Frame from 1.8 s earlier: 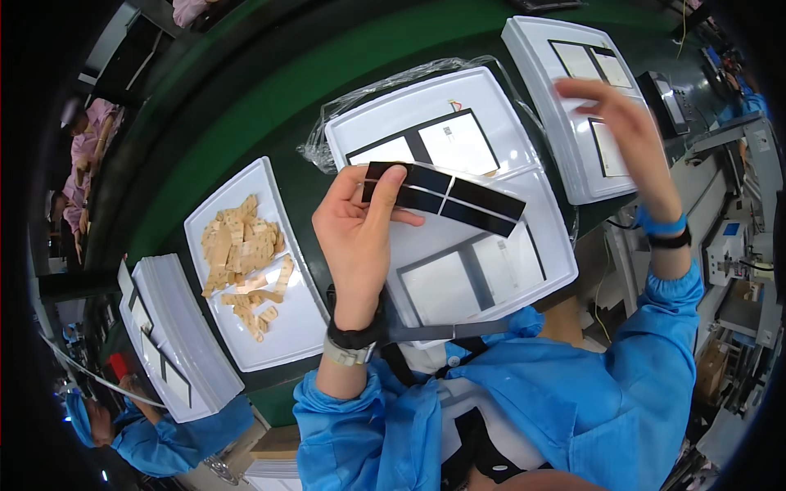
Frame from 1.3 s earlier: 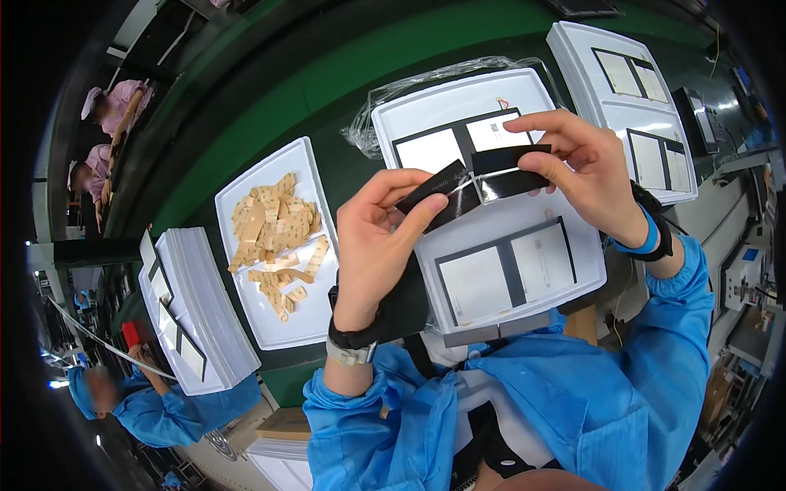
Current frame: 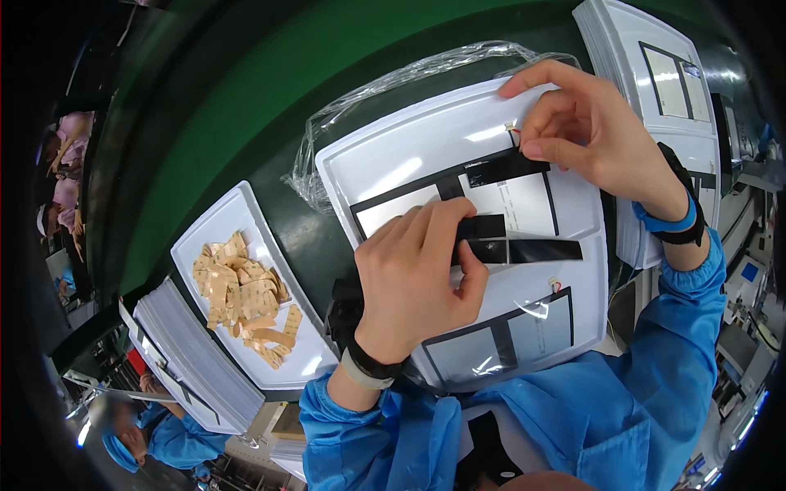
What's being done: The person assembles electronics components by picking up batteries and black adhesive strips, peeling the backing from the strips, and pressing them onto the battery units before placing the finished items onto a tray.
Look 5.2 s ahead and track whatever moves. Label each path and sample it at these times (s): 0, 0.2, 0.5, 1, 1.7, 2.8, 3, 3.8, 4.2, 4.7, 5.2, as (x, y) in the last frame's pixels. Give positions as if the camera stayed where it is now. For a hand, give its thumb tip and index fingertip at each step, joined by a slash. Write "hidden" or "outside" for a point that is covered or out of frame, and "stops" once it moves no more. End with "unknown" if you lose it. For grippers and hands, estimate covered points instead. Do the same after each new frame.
clear backing sheet with black strips: (510, 249) (511, 249) (511, 249) (506, 247) (480, 268) (519, 390) (518, 391) (516, 392) (443, 400) (447, 384) (452, 413)
black adhesive strip: (506, 167) (506, 166) (506, 165) (502, 165) hidden (502, 147) (502, 147) (502, 147) (502, 147) (502, 147) (545, 97)
black adhesive strip: hidden hidden hidden hidden (483, 219) (540, 280) (541, 284) (539, 286) (536, 289) (536, 289) (591, 313)
white tray with two batteries: (473, 239) (473, 239) (473, 239) (473, 239) (473, 239) (473, 239) (473, 239) (473, 239) (487, 241) (495, 233) (531, 237)
left hand: (453, 243)/(465, 205) (453, 247)/(478, 179) (453, 248)/(484, 173) (451, 246)/(482, 176) (462, 250)/(461, 210) (488, 349)/(507, 324) (483, 347)/(520, 313) (486, 346)/(516, 317) (416, 341)/(399, 353) (415, 340)/(396, 353) (422, 364)/(404, 378)
right hand: (528, 142)/(509, 98) (527, 144)/(510, 100) (528, 142)/(512, 100) (539, 151)/(525, 107) (519, 240)/(513, 207) (557, 280)/(555, 242) (556, 275)/(553, 237) (589, 288)/(587, 282) (595, 255)/(602, 233) (616, 263)/(622, 239) (654, 258)/(678, 209)

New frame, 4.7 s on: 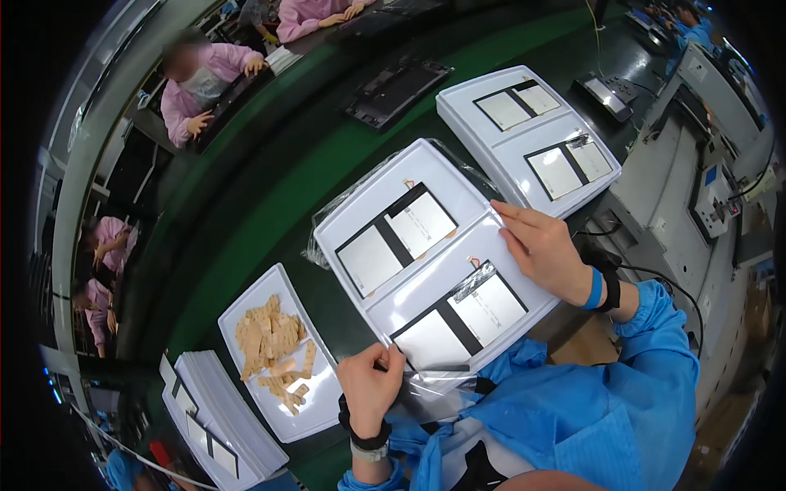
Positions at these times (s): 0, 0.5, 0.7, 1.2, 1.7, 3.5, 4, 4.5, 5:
clear backing sheet with black strips: (436, 387) (440, 401) (451, 390) (443, 380) (430, 365) (389, 280) (425, 256) (431, 253) (419, 265)
black adhesive strip: (407, 200) (396, 163) (445, 139) (532, 85) (522, 89) stops
black adhesive strip: (473, 282) (493, 259) (538, 224) (580, 142) stops
black adhesive strip: hidden hidden hidden hidden hidden (384, 270) (415, 208) (406, 208) (407, 211)
white tray with two batteries: (430, 258) (434, 240) (476, 216) (541, 130) stops
left hand: (395, 345)/(386, 364) (392, 340)/(386, 362) (410, 321)/(410, 339) (406, 321)/(411, 331) (397, 335)/(393, 325) (392, 285)/(376, 283) (422, 257)/(399, 231) (420, 264)/(399, 222) (418, 269)/(400, 223)
right hand: (507, 230)/(501, 213) (517, 203)/(509, 166) (559, 173)/(542, 135) (592, 119)/(584, 98) (591, 129)/(582, 111) (398, 253)/(380, 241) (429, 189)/(411, 174) (424, 195)/(409, 173) (431, 199)/(408, 177)

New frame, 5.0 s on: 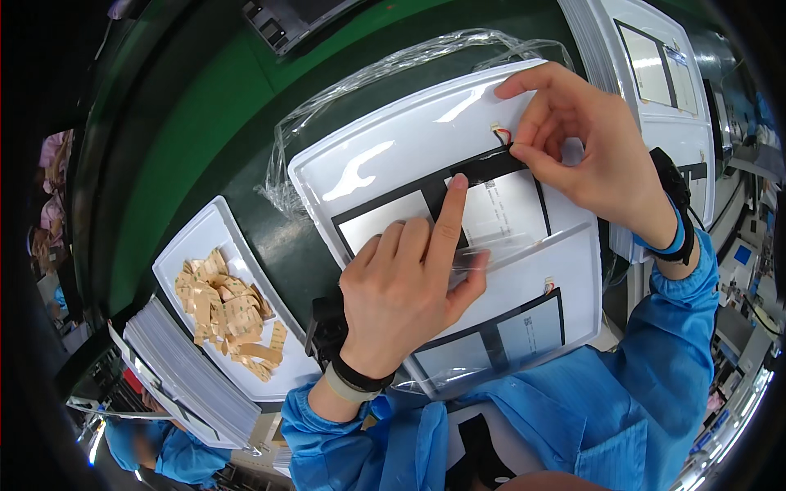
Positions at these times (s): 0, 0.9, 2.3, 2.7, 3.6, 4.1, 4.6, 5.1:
clear backing sheet with black strips: (473, 258) (483, 251) (472, 388) (473, 388) (478, 385) (457, 379) (473, 367) (497, 347)
black adhesive strip: (489, 167) hidden (489, 161) (489, 161) (489, 161) (489, 161) hidden (653, 24)
black adhesive strip: hidden hidden (530, 283) (530, 288) (525, 283) (526, 285) (711, 182) (660, 108)
white tray with two batteries: (461, 252) (461, 252) (461, 252) (461, 252) (461, 252) (479, 239) (662, 100) (632, 69)
left hand: (460, 248)/(460, 173) (480, 264)/(425, 170) (510, 352)/(500, 321) (505, 351)/(508, 311) (501, 339)/(503, 305) (439, 343)/(376, 311) (455, 340)/(444, 276) (319, 133)/(297, 100)
right hand: (525, 147)/(503, 92) (499, 270)/(495, 232) (560, 284)/(562, 237) (558, 284)/(560, 238) (569, 297)/(564, 282) (599, 247)/(607, 220) (744, 178)/(751, 146) (691, 107)/(688, 90)

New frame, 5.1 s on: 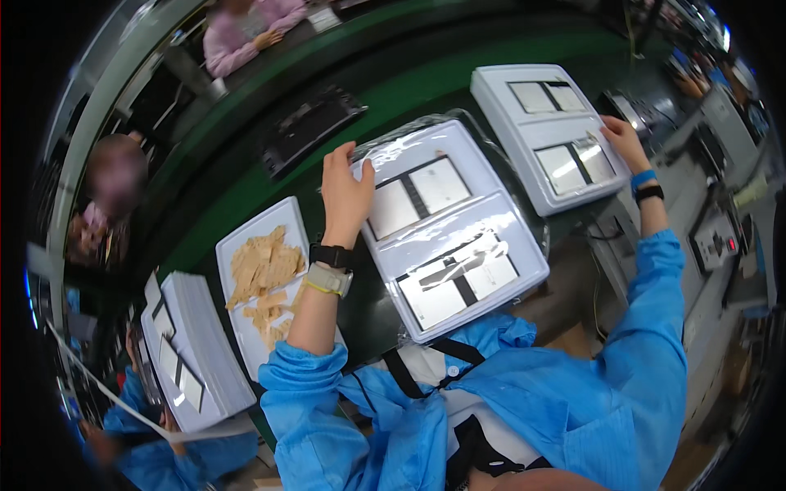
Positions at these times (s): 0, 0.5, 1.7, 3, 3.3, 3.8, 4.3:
silver battery with black edging: (181, 373) (181, 373) (175, 192) (292, 155) (289, 157) (283, 162) (269, 164)
left hand: (363, 155)/(355, 142) (218, 296)/(219, 290) (128, 195)/(173, 175) (287, 182)/(257, 149) (283, 188)/(259, 153) (288, 178)/(263, 154) (277, 186)/(257, 162)
right hand: (604, 126)/(600, 116) (471, 97)/(424, 44) (178, 130)/(159, 120) (308, 128)/(302, 114) (318, 153)/(294, 119) (304, 165)/(287, 139) (266, 140)/(265, 120)

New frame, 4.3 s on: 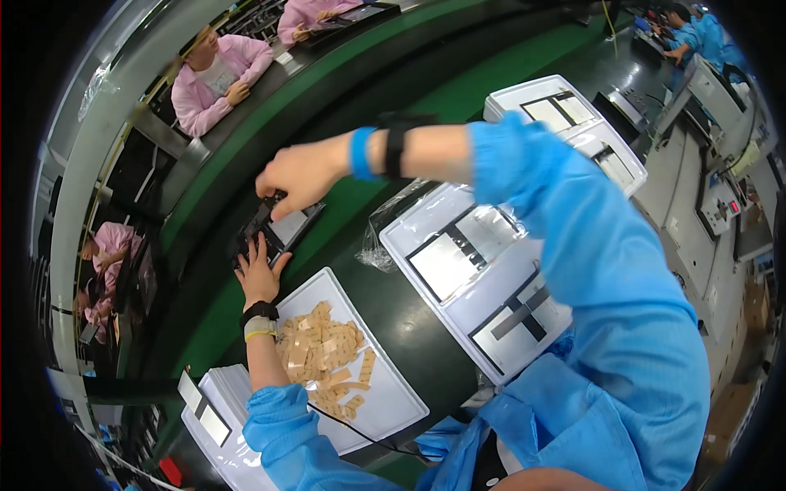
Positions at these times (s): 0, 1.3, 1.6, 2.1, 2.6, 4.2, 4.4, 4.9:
stack of white battery trays: (571, 135) (585, 170) (611, 201) (625, 223) (631, 226) outside outside outside
silver battery with black edging: (280, 231) (245, 250) stops
left hand: (290, 250)/(261, 227) (441, 167)/(428, 142) (531, 158)/(508, 134) (579, 153)/(566, 170) (589, 176)/(575, 175) outside outside outside
right hand: (283, 213)/(272, 187) (622, 214)/(622, 204) (643, 255)/(642, 241) (636, 272)/(624, 262) (658, 267)/(647, 257) outside/(279, 467) outside/(308, 486) (325, 461)/(333, 450)

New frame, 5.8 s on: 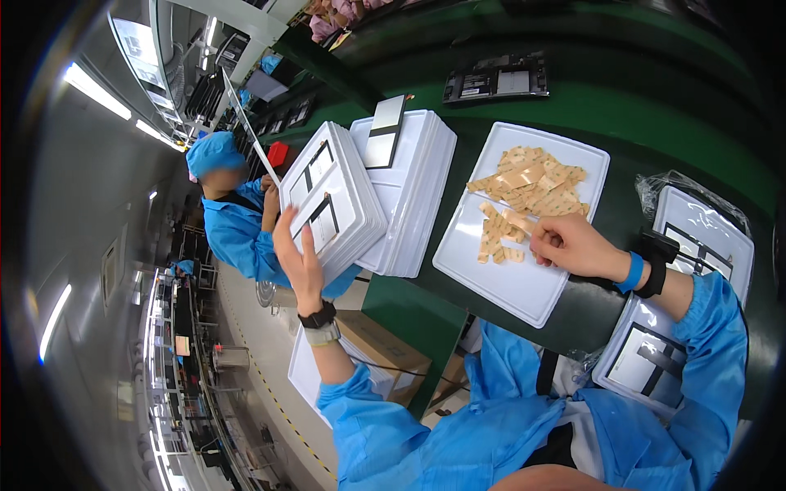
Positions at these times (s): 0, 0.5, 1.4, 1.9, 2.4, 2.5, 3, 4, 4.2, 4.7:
clear backing sheet with black strips: (657, 365) (657, 365) (657, 365) (657, 365) (660, 367) (660, 368) (663, 371) (640, 430) (642, 408) (662, 329)
silver battery with black edging: (384, 131) (392, 113) (507, 110) (502, 138) stops
left hand: (310, 221)/(300, 203) (412, 118)/(390, 109) (526, 121)/(501, 74) (520, 143)/(489, 100) (571, 325)/(586, 274) (612, 368)/(631, 316) (649, 375)/(677, 343) (610, 422)/(629, 415) (624, 405)/(648, 392) (652, 341)/(659, 314)
right hand: (539, 243)/(542, 247) (533, 245)/(533, 244) (532, 249)/(533, 249) (532, 252)/(535, 256) (572, 355)/(575, 342) (689, 346)/(690, 325) unknown

